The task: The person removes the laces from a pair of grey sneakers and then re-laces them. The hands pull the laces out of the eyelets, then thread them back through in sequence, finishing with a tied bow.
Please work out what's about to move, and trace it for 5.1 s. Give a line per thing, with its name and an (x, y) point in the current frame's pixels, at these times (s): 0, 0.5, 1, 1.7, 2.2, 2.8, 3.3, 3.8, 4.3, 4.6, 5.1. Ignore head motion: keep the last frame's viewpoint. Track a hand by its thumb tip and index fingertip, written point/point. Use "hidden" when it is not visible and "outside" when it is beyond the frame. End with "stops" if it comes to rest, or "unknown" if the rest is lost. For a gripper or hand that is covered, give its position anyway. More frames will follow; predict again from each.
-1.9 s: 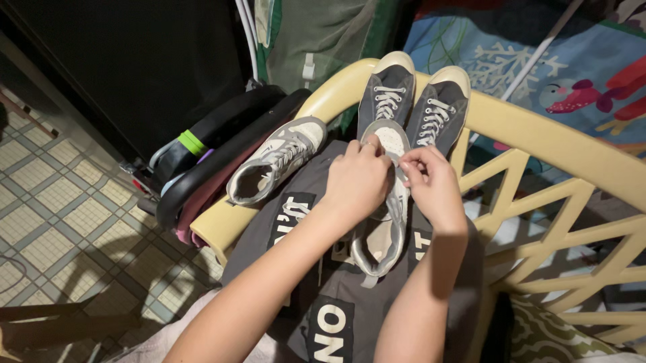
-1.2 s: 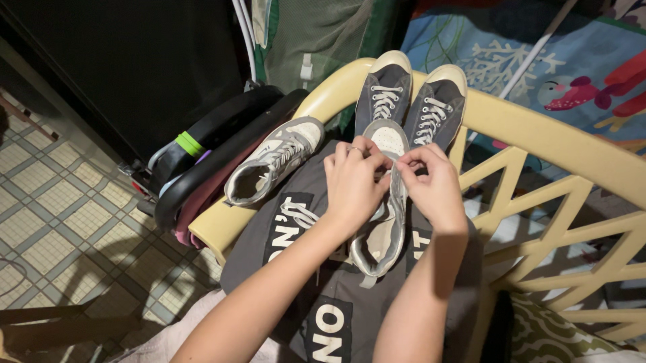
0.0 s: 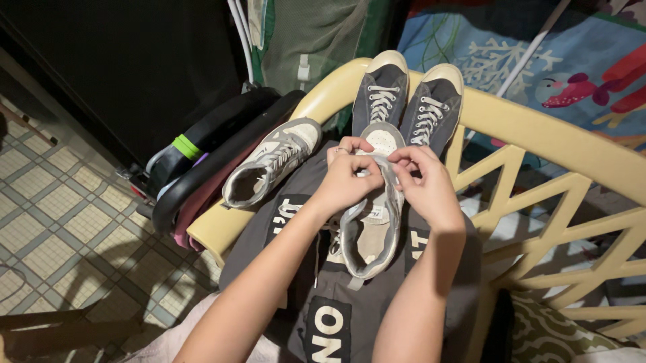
light grey shoelace: (385, 161) (375, 167) (382, 169) (378, 171) (386, 169) (383, 171) (382, 169) (373, 172) (371, 173) (367, 174) (364, 176)
left hand: (379, 182)/(375, 179) (363, 162)/(367, 154) (373, 187)/(371, 175) (369, 184)/(367, 177) (375, 175)/(372, 167) (377, 182)/(370, 179) (376, 183)/(372, 177) (363, 177)/(358, 170) (359, 163)/(364, 169) (354, 175)/(357, 180) (346, 190)/(346, 190)
right hand: (394, 169)/(392, 161) (386, 168)/(389, 163) (391, 174)/(389, 163) (390, 168)/(396, 164) (393, 174)/(395, 167) (388, 175)/(389, 166) (390, 170)/(393, 165) (384, 180)/(383, 168) (386, 173)/(383, 164) (385, 170)/(382, 164) (388, 167)/(385, 159)

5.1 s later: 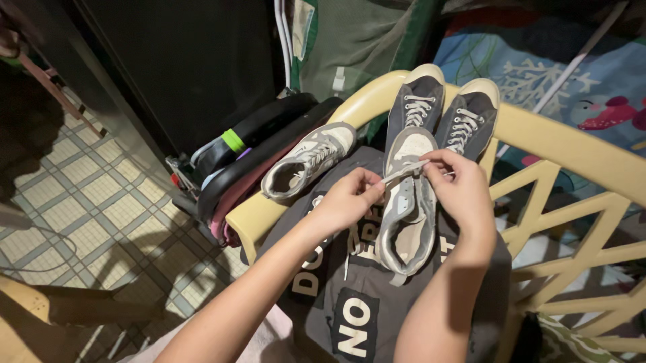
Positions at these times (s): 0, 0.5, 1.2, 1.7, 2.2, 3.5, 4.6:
light grey shoelace: (400, 174) (405, 172) (410, 173) (403, 174) (423, 173) (402, 177) (377, 172)
left hand: (382, 187)/(380, 187) (386, 169)/(392, 191) (401, 169)/(405, 187) (383, 170)/(393, 172) (421, 167)/(441, 156) (385, 169)/(380, 182) (343, 165)/(344, 185)
right hand: (425, 167)/(423, 160) (426, 167)/(426, 160) (429, 166)/(427, 160) (431, 179)/(432, 173) (415, 181)/(413, 163) (433, 181)/(438, 173) (418, 197)/(421, 192)

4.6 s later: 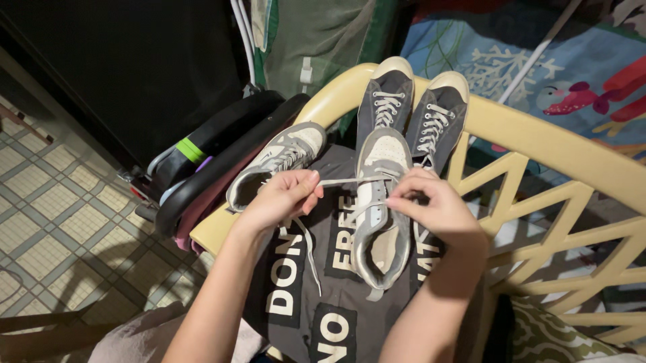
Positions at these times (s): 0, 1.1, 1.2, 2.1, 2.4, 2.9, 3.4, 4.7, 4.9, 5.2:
light grey shoelace: (351, 182) (324, 176) (317, 175) (270, 180) (263, 181) (264, 183) (275, 171) (373, 172) stops
left hand: (315, 176)/(318, 197) (262, 173)/(269, 197) (248, 169)/(257, 190) (107, 192)/(119, 204) (78, 196)/(88, 209) (85, 206)/(88, 198) (87, 183)/(70, 158) (372, 176)/(367, 173) (378, 180)/(372, 178) (385, 188)/(372, 175)
right hand: (394, 205)/(396, 200) (395, 178)/(395, 170) (393, 177)/(393, 170) (392, 175)/(391, 167) (389, 175)/(389, 168) (386, 187)/(391, 172) (417, 197)/(419, 185) (386, 189)/(384, 178) stops

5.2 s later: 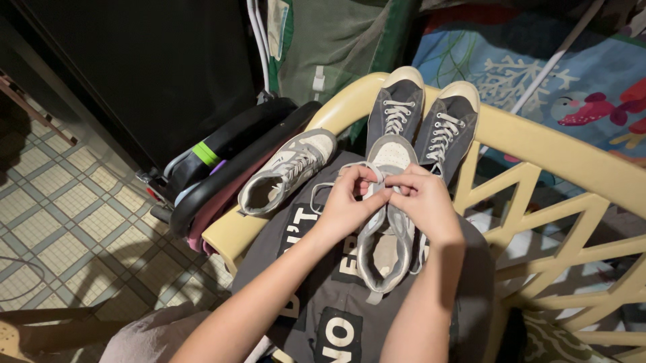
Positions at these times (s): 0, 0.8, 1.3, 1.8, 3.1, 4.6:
light grey shoelace: (378, 177) (371, 184) (399, 182) (395, 185) (413, 187) (406, 187)
left hand: (388, 194)/(375, 181) (374, 196)/(368, 185) (372, 198)/(362, 191) (364, 197)/(353, 191) (371, 198)/(358, 197) (379, 204)/(369, 198)
right hand: (387, 195)/(386, 182) (381, 190)/(384, 187) (464, 172)/(463, 173) (471, 159)/(471, 160) (533, 169)/(542, 172) (426, 171)/(423, 171)

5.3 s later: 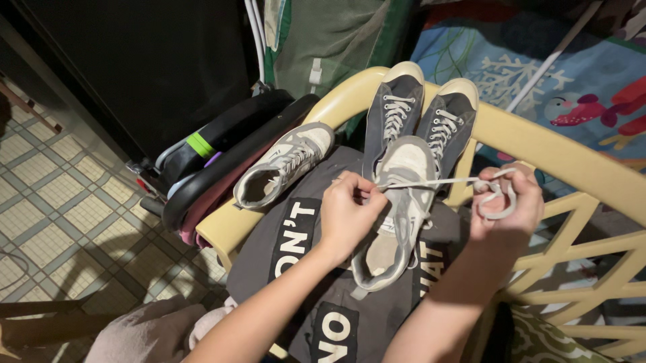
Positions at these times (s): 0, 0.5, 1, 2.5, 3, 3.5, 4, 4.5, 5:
grey and white sneaker: (395, 213) (397, 213) (399, 215) (390, 183) (390, 180) (389, 180) (389, 181) (386, 181) (393, 184)
light grey shoelace: (444, 182) (436, 200) (411, 191) (399, 177) (393, 198) (398, 195) (405, 168) (406, 171) (414, 170)
left hand: (377, 191)/(372, 192) (378, 195)/(371, 193) (380, 197)/(375, 185) (387, 182)/(382, 174) (384, 178)/(377, 173) (386, 186)/(374, 172) (385, 184)/(372, 174) (379, 181)/(364, 180) (393, 179)/(391, 155)
right hand: (524, 175)/(513, 169) (480, 210)/(479, 210) (421, 204)/(425, 191) (406, 187)/(399, 185) (404, 199)/(392, 192) (402, 174)/(410, 170) (415, 170)/(424, 169) (420, 179)/(416, 180) (429, 174)/(418, 168)

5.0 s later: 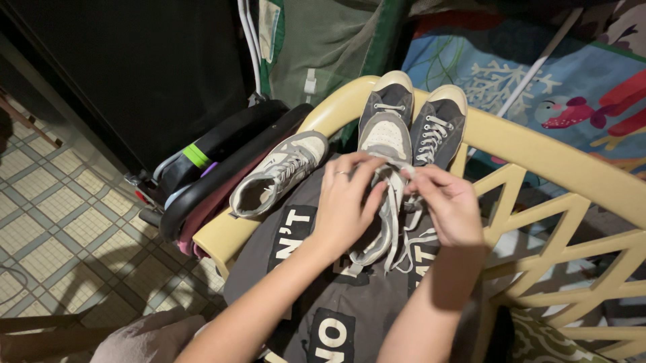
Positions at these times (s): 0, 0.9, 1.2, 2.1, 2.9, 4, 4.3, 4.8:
light grey shoelace: (403, 175) (388, 177) (393, 187) (384, 172) (374, 166) (369, 168) (373, 162) (372, 151)
left hand: (382, 185)/(380, 162) (366, 178)/(360, 151) (378, 182)/(388, 168) (367, 182)/(379, 164) (327, 156)/(319, 157) (310, 151)/(302, 154) (296, 148)/(290, 154) (291, 157)/(286, 161)
right hand: (419, 180)/(408, 173) (401, 185)/(391, 185) (400, 187)/(390, 186) (393, 184)/(385, 182) (405, 181)/(399, 177) (406, 183)/(401, 186) (450, 177)/(442, 184) (450, 161)/(453, 149)

